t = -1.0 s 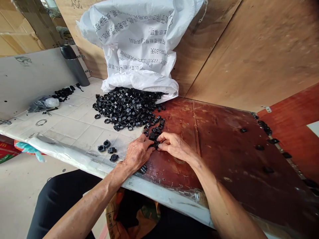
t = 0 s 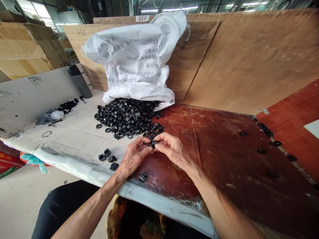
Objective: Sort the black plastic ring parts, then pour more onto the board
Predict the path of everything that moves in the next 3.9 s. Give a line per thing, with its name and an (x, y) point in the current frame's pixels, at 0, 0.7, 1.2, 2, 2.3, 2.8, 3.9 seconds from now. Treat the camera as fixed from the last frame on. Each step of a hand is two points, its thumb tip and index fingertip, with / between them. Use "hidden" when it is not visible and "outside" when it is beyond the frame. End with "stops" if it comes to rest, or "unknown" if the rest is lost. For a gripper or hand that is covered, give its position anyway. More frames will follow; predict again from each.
right hand: (156, 145)/(155, 142) (154, 145)/(152, 144) (155, 145)/(153, 144) (155, 144)/(154, 147) (155, 142)/(155, 149) (153, 147)/(157, 151) (153, 146)/(153, 147)

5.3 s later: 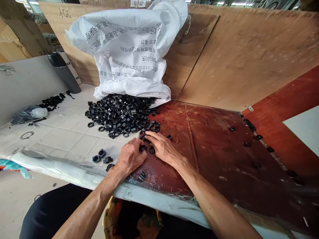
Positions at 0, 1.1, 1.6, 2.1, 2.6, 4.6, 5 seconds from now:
black plastic ring: (143, 148) (148, 141) (149, 142) (151, 141) (150, 141) (146, 142) (147, 140)
left hand: (141, 150)/(144, 145) (149, 146)/(146, 141) (149, 146)/(148, 142) (151, 146)/(149, 141) (151, 145)/(148, 140) (146, 146)/(143, 141) (148, 143)/(144, 138)
right hand: (156, 143)/(143, 137) (152, 142)/(151, 139) (150, 143)/(150, 141) (151, 143)/(152, 142) (154, 142)/(150, 139) (148, 143)/(149, 147) (152, 141)/(152, 143)

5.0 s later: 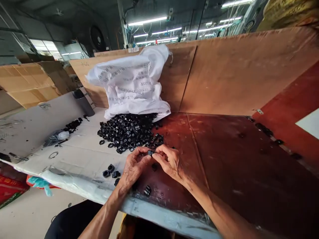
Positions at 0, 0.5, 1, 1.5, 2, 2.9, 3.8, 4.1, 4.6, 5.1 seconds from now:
black plastic ring: (151, 153) (152, 153) (154, 156) (144, 169) (155, 186) stops
black plastic ring: hidden hidden hidden hidden (161, 150) (155, 156) (156, 152) stops
left hand: (151, 155)/(148, 152) (154, 156)/(151, 152) (156, 159)/(155, 157) (145, 170)/(147, 167) (154, 167)/(156, 164) (154, 161)/(152, 153) (155, 157)/(154, 150) (153, 155)/(149, 150) (155, 155)/(150, 157) (156, 156)/(154, 152)
right hand: (155, 153)/(155, 156) (156, 155)/(155, 155) (161, 151)/(163, 151) (148, 169)/(149, 169) (161, 151)/(158, 150) (157, 159)/(153, 154) (160, 153)/(157, 151) (159, 154)/(157, 151) (158, 155)/(156, 152) (157, 151)/(156, 152)

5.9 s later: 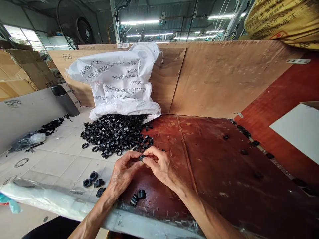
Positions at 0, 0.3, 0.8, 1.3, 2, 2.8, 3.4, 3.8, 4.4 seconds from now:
black plastic ring: (142, 157) (141, 158) (142, 159) (142, 155) (144, 156) (141, 157) (143, 160) (120, 186) hidden
left hand: (144, 162)/(141, 157) (143, 162)/(140, 157) (144, 162)/(141, 159) (144, 160)/(140, 156) (146, 161)/(141, 156) (143, 161)/(140, 156) (143, 163)/(143, 159) (121, 191)/(127, 185) (129, 187)/(129, 185)
right hand: (145, 158)/(144, 160) (143, 156)/(143, 159) (147, 160)/(142, 159) (143, 159)/(140, 152) (145, 155)/(147, 158) (144, 157)/(144, 160) (144, 161)/(145, 160) (143, 205)/(142, 184) (117, 216)/(121, 194)

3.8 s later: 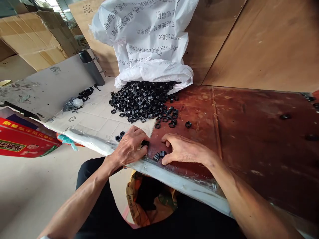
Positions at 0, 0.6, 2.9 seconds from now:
left hand: (145, 147)/(151, 144) (152, 146)/(152, 145) (162, 173)/(162, 167)
right hand: (164, 161)/(163, 146) (141, 163)/(144, 150) (282, 189)/(274, 191)

